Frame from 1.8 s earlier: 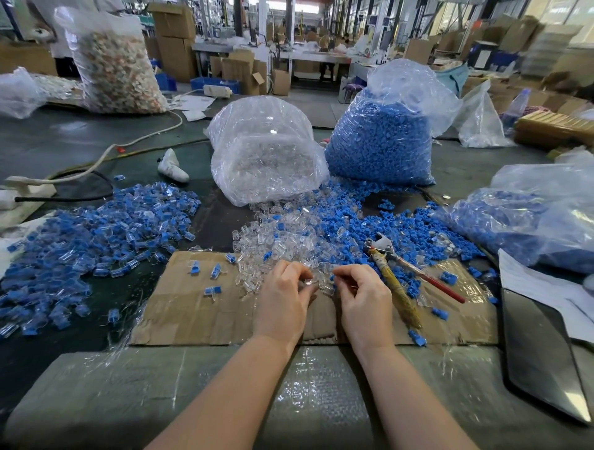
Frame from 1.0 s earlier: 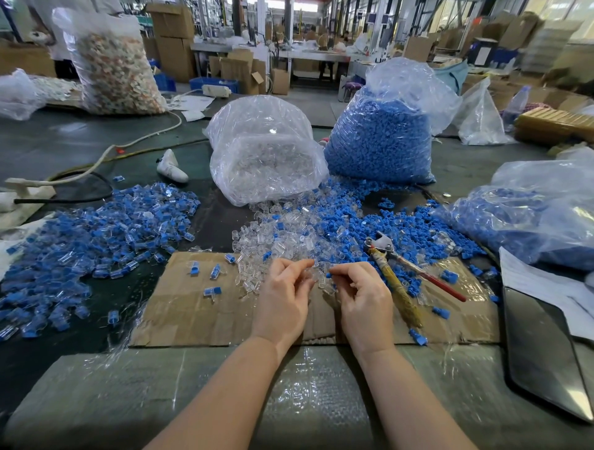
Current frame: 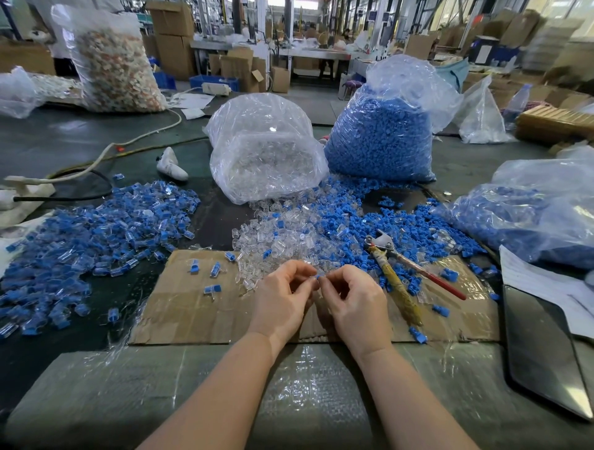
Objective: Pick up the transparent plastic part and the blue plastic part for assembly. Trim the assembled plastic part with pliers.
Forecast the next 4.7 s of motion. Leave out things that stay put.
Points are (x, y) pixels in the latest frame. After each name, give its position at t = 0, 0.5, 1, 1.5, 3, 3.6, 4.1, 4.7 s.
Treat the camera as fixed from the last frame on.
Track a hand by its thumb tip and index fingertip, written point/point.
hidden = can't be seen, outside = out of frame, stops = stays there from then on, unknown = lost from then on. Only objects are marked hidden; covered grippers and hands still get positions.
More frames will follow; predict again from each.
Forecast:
pliers with yellow and red handles: (401, 269) (401, 269) (401, 269) (401, 269) (393, 258) (336, 269) (331, 268) (329, 272)
transparent plastic part: (312, 276) (308, 274) (306, 273) (306, 274) (301, 265) (291, 242) (288, 242) (287, 247)
blue plastic part: (319, 275) (317, 276) (315, 275) (315, 276) (309, 266) (297, 242) (293, 241) (292, 245)
left hand: (315, 278)/(319, 272) (312, 274)/(318, 266) (310, 276)/(316, 268) (310, 277)/(316, 270) (304, 268)/(307, 263) (291, 242)/(293, 237) (285, 242)/(288, 237) (286, 246)/(289, 240)
right hand: (319, 277)/(324, 284) (319, 281)/(315, 268) (315, 281)/(319, 285) (317, 281)/(320, 282) (384, 262)/(408, 265) (339, 292)/(337, 287) (333, 285)/(329, 280) (330, 287)/(331, 290)

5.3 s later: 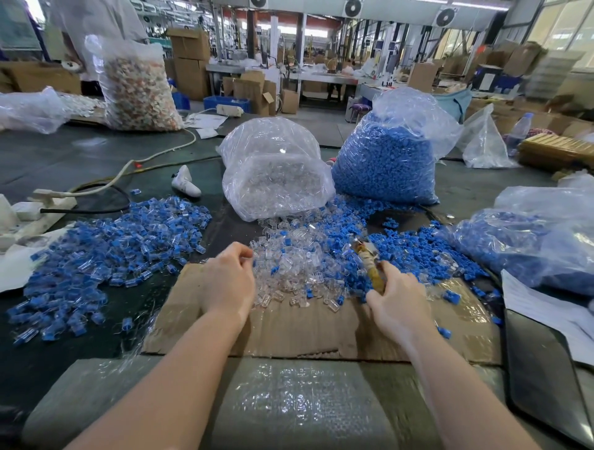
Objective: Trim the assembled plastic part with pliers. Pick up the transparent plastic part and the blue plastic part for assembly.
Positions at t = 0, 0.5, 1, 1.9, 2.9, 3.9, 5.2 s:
pliers with yellow and red handles: (375, 272) (390, 283) (395, 285) stops
blue plastic part: hidden hidden (340, 300) (328, 295) (327, 293) (323, 298) (317, 294)
left hand: (246, 252)/(252, 250) (245, 262)/(246, 254) (329, 296)/(333, 279) (320, 296)/(314, 292) (311, 294)/(316, 290) (321, 305)/(325, 299) (313, 295)/(316, 291)
right hand: (369, 287)/(372, 273) (376, 283)/(402, 270) (350, 297)/(341, 291) (332, 298)/(329, 297) (334, 297)/(332, 292) (323, 304)/(326, 304) (380, 278)/(404, 272)

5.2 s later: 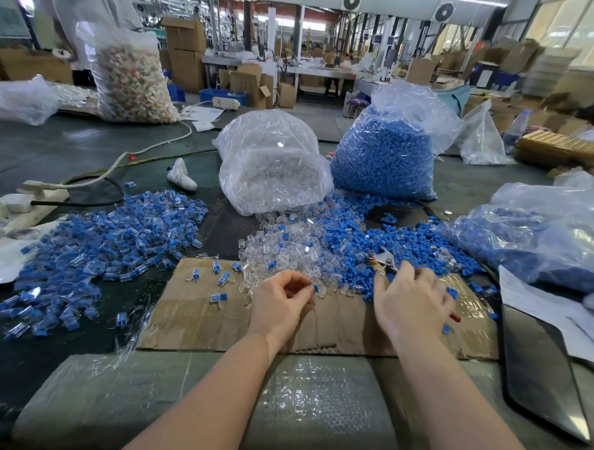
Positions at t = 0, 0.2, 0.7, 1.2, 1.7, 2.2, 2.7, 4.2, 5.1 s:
pliers with yellow and red handles: (390, 272) (391, 281) (354, 258) (335, 280) (330, 282) (334, 284) (358, 267) (391, 279) (391, 279)
transparent plastic part: (309, 288) (309, 284) (304, 252) (294, 258) (291, 259) (294, 260) hidden hidden hidden
blue plastic part: (316, 289) (315, 285) (307, 249) (298, 257) (296, 258) (298, 258) hidden hidden hidden
left hand: (311, 290)/(314, 286) (310, 285)/(312, 282) (308, 260)/(307, 255) (293, 265)/(293, 260) (290, 265)/(290, 261) (292, 265)/(293, 260) (261, 256)/(264, 254) (308, 285)/(310, 276) (305, 285)/(304, 276)
right hand: (379, 273)/(403, 267) (383, 298)/(412, 281) (353, 280)/(360, 285) (345, 310)/(340, 302) (339, 311)/(335, 303) (334, 310)/(336, 308) (349, 291)/(350, 269) (363, 291)/(362, 294) (329, 297)/(323, 292)

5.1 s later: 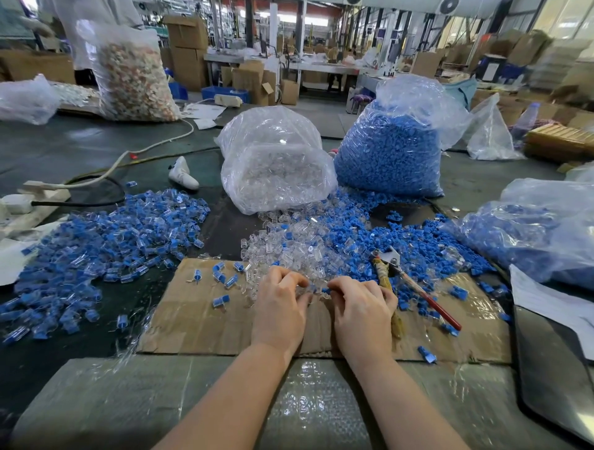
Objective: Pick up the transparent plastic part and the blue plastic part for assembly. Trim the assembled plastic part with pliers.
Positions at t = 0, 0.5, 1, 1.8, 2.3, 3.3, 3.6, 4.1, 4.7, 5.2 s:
pliers with yellow and red handles: (401, 284) (401, 284) (401, 284) (401, 284) (401, 284) (401, 284) (401, 284) (391, 281) (355, 288) (343, 297)
transparent plastic part: (308, 289) (310, 289) (313, 288) (315, 286) (314, 291) (313, 291) (314, 290) (311, 286) (302, 269) (299, 263)
blue plastic part: (325, 289) (325, 295) (324, 297) (324, 291) (322, 291) (322, 294) (320, 292) (318, 288) (307, 268) (304, 262)
left hand: (309, 286)/(308, 277) (310, 290)/(312, 278) (317, 287)/(319, 278) (313, 290)/(315, 281) (314, 290)/(319, 288) (315, 291)/(323, 289) (316, 289)/(320, 287) (310, 286)/(314, 283) (301, 266)/(302, 266) (297, 260)/(298, 261)
right hand: (334, 298)/(328, 293) (332, 305)/(327, 297) (331, 306)/(328, 300) (330, 295)/(329, 288) (326, 298)/(327, 297) (321, 296)/(318, 286) (326, 291)/(329, 281) (374, 293)/(413, 276) (351, 303)/(356, 306) (343, 314)/(345, 314)

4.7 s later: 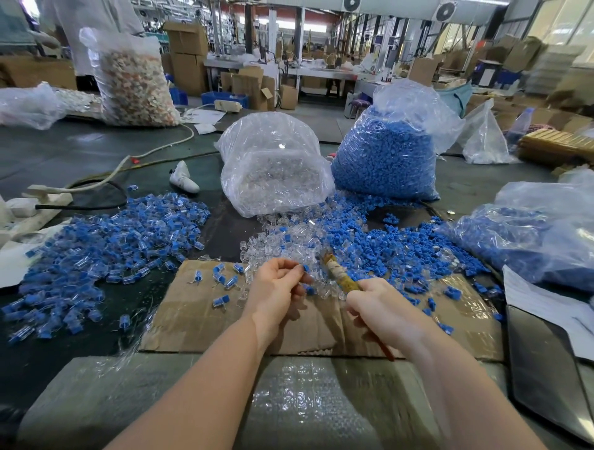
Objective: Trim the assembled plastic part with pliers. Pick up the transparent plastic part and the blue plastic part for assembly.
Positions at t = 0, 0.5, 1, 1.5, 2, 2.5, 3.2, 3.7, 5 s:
pliers with yellow and red handles: (349, 286) (337, 294) (337, 293) (335, 295) (334, 298) (363, 278) (385, 283) (395, 286) (395, 286)
left hand: (299, 267)/(300, 267) (295, 262)/(296, 262) (293, 263)/(294, 264) (291, 260)/(294, 264) (293, 264)/(295, 264) (263, 257)/(265, 260) (267, 264)/(269, 257) (316, 290)/(317, 286) (311, 288)/(321, 274)
right hand: (347, 302)/(352, 306) (339, 313)/(342, 313) (338, 313)/(340, 310) (342, 327)/(321, 319) (336, 311)/(327, 315) (357, 302)/(369, 265) (370, 287)/(402, 263) (340, 289)/(342, 286) (359, 287)/(348, 290)

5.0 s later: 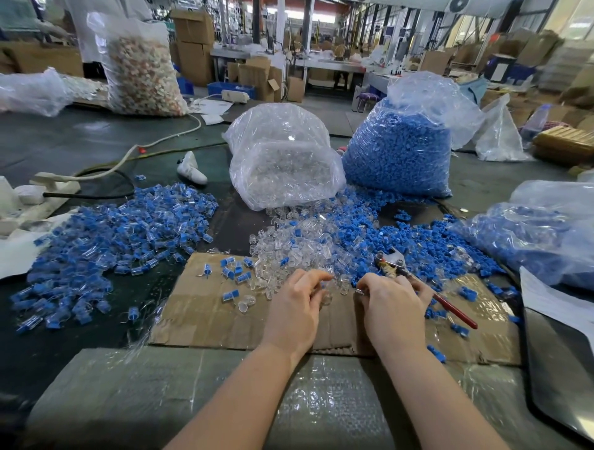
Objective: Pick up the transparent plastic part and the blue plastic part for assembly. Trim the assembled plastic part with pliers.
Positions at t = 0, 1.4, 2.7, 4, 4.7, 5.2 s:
pliers with yellow and red handles: (412, 281) (412, 281) (412, 281) (412, 281) (400, 277) (365, 276)
transparent plastic part: (326, 284) (322, 284) (322, 288) (322, 286) (319, 285) (312, 270)
blue plastic part: hidden hidden (329, 289) (327, 289) (325, 287) (317, 270)
left hand: (323, 285)/(333, 270) (321, 284)/(330, 280) (322, 286)/(329, 284) (322, 287)/(327, 283) (319, 285)/(323, 280) (314, 269)/(314, 266)
right hand: (373, 284)/(360, 287) (342, 276)/(339, 274) (328, 293)/(333, 299) (323, 295)/(324, 282) (389, 291)/(420, 269) (360, 283)/(365, 299)

